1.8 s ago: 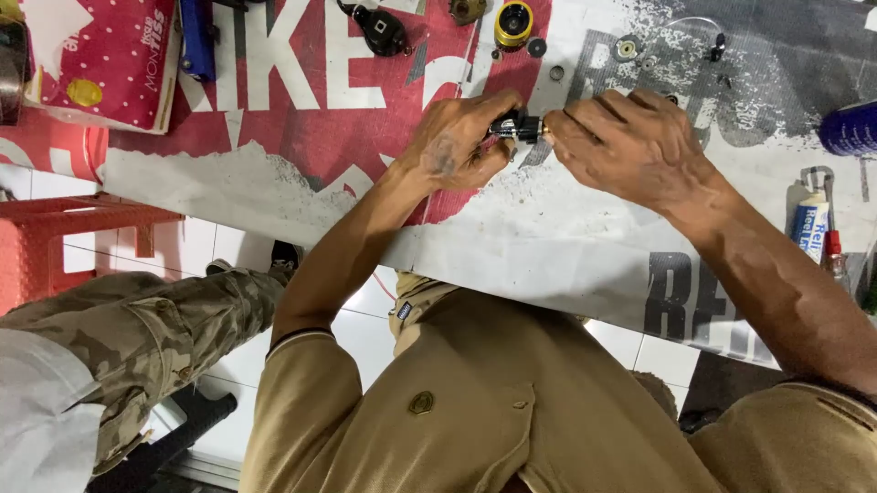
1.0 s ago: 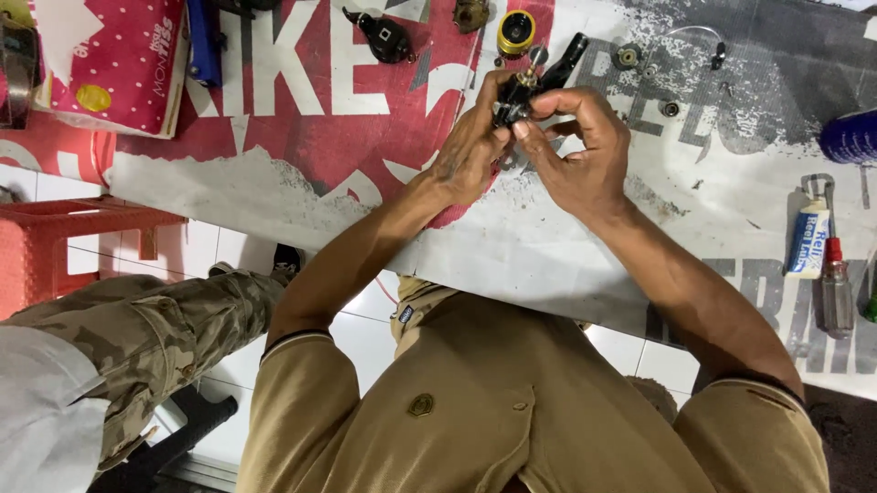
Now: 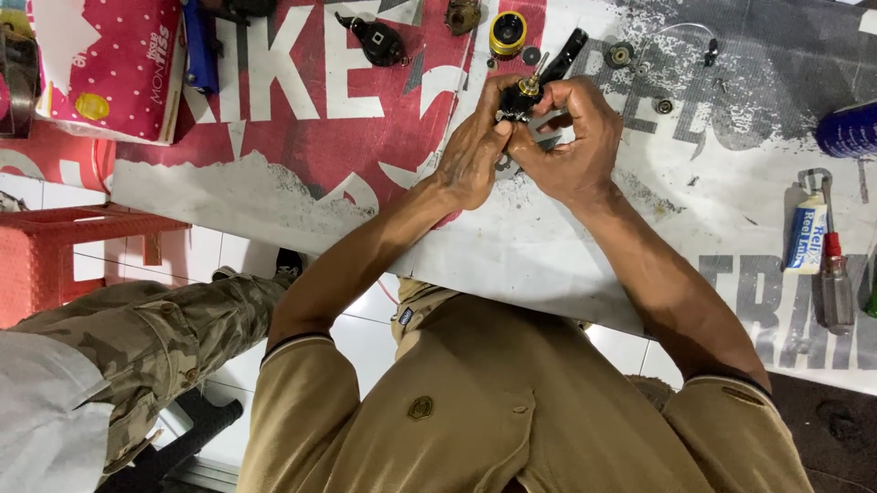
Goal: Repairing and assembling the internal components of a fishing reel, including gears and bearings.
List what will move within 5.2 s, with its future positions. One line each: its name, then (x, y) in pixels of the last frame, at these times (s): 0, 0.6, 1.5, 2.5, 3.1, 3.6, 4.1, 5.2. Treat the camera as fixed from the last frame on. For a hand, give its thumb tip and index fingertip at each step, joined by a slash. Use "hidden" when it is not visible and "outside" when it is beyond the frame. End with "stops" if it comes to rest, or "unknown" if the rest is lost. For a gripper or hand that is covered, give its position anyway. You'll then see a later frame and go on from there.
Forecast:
black fishing reel body: (519, 100) (500, 90) (497, 119) (501, 121) (502, 121) (505, 122) (510, 124) (515, 113)
left hand: (504, 120)/(524, 87) (488, 105)/(515, 72) (494, 121)/(505, 114) (499, 132)/(502, 120) (503, 124)/(513, 107) (499, 116)/(519, 114) (500, 115)/(486, 144) (507, 111)/(531, 109)
right hand: (521, 121)/(538, 109) (512, 121)/(523, 93) (555, 99)/(527, 90) (544, 105)/(551, 110) (542, 116)/(539, 149) (541, 109)/(540, 142) (547, 102)/(545, 145) (538, 111)/(528, 73)

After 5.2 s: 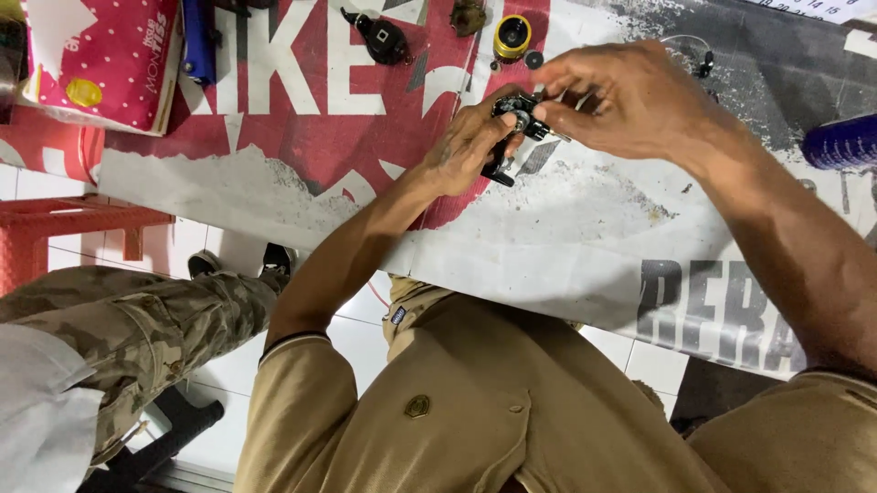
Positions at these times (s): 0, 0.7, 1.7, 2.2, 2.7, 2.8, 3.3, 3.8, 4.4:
black fishing reel body: (518, 116) (505, 108) (505, 116) (513, 124) (514, 131) (514, 131) (514, 137) (507, 110) (500, 114)
left hand: (511, 115)/(533, 113) (482, 116)/(498, 91) (487, 120)/(495, 116) (494, 109)/(520, 100) (501, 119)/(511, 126) (503, 118)/(513, 124) (499, 128)/(515, 125) (483, 100)/(525, 93) (475, 102)/(522, 90)
right hand: (541, 116)/(532, 78) (563, 107)/(569, 94) (547, 133)/(540, 148) (534, 105)/(532, 104) (537, 121)/(530, 119) (533, 123)/(530, 119) (534, 137)/(537, 130) (543, 105)/(543, 87) (534, 135)/(523, 152)

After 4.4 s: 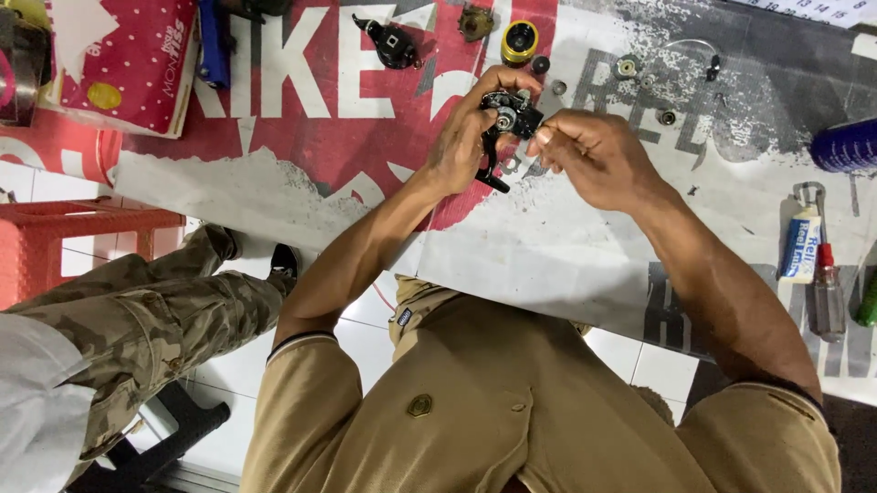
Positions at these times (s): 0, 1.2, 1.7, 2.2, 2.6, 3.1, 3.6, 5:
black fishing reel body: (508, 116) (537, 119) (504, 105) (503, 92) (510, 103) (521, 107) (540, 112) (536, 103)
left hand: (485, 104)/(531, 92) (497, 100)/(508, 146) (472, 86)/(514, 136) (469, 91)/(495, 51) (483, 85)/(524, 64) (505, 95)/(538, 74) (526, 100)/(553, 90) (521, 92)/(550, 83)
right hand: (542, 138)/(531, 154) (583, 88)/(576, 116) (527, 76)/(546, 57) (499, 107)/(523, 87) (515, 111)/(533, 101) (529, 114)/(542, 104) (544, 128)/(559, 104) (543, 119)/(556, 97)

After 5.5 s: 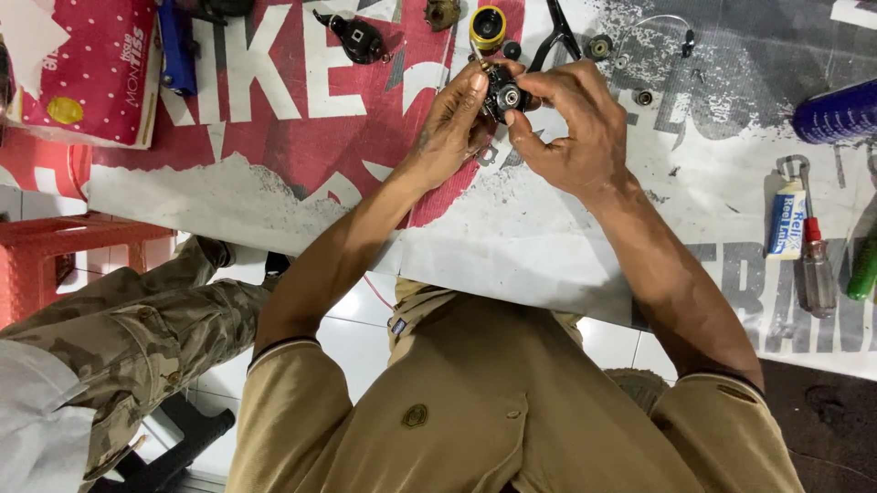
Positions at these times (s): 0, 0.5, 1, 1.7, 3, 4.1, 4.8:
black fishing reel body: (503, 93) (512, 99) (510, 99) (505, 104) (463, 127) (471, 146) (487, 121)
left hand: (481, 77)/(516, 72) (498, 96)/(518, 96) (493, 95)/(511, 94) (490, 99)/(516, 94) (448, 96)/(479, 144) (450, 107)/(466, 166) (434, 95)/(455, 166)
right hand: (513, 108)/(525, 79) (518, 114)/(525, 87) (520, 114)/(523, 87) (514, 110)/(527, 100) (503, 135)/(507, 91) (498, 132)/(520, 133) (521, 110)/(522, 109)

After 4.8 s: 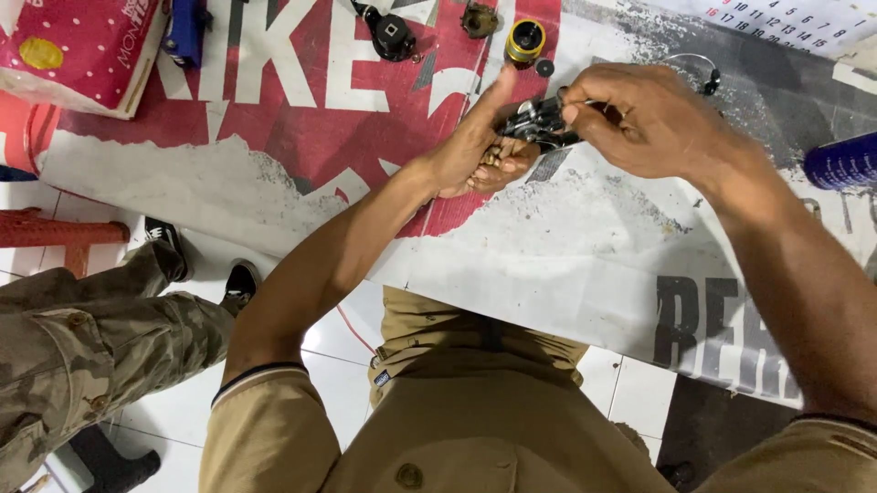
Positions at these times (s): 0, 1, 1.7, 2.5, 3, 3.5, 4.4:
black fishing reel body: (537, 120) (536, 104) (527, 116) (528, 117) (529, 114) stops
left hand: (501, 74)/(500, 163) (543, 114)/(551, 113) (541, 123)/(539, 101) (538, 126)/(536, 110) (542, 123)/(541, 107) (533, 115)/(527, 101) (539, 115)/(533, 106)
right hand: (568, 117)/(565, 119) (578, 104)/(569, 134) (570, 124)/(562, 149) (577, 128)/(565, 147) (570, 123)/(568, 125) (559, 123)/(567, 111) (568, 125)/(567, 124)

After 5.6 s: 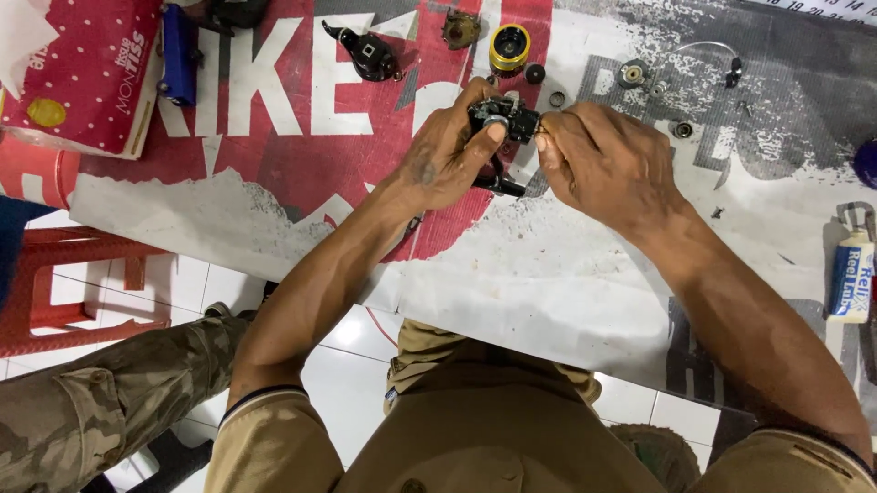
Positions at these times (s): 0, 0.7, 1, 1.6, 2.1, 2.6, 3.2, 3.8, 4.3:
black fishing reel body: (500, 122) (499, 135) (499, 124) (503, 127) (518, 119) (520, 118) (491, 73) (484, 97) (433, 80)
left hand: (499, 130)/(506, 108) (506, 149)/(501, 119) (502, 136)/(503, 109) (509, 136)/(508, 124) (489, 122)/(496, 82) (495, 120)/(512, 84) (470, 93)/(486, 84) (468, 77)/(509, 101) (405, 64)/(458, 72)
right hand: (548, 134)/(549, 119) (543, 151)/(560, 172) (551, 146)/(532, 171) (554, 144)/(537, 173) (562, 112)/(556, 152) (566, 101)/(561, 136) (593, 82)/(569, 70) (559, 105)/(557, 70) (509, 145)/(513, 139)

